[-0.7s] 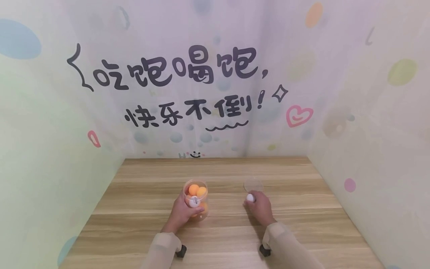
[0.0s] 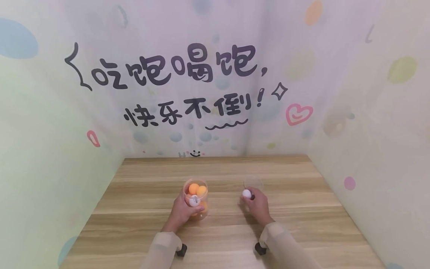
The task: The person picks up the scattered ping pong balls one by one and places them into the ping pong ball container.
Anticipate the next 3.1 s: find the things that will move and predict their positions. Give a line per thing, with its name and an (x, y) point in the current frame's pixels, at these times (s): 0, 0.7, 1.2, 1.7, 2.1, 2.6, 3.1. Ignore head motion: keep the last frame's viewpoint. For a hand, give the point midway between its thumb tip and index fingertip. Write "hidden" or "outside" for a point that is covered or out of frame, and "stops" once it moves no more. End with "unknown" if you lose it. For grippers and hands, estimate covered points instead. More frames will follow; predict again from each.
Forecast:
white ping pong ball: (247, 194) (241, 191) (237, 190) (230, 189) (228, 191) (221, 192) (214, 193)
right hand: (244, 193) (238, 188) (233, 188) (226, 187) (224, 188) (217, 190) (211, 191)

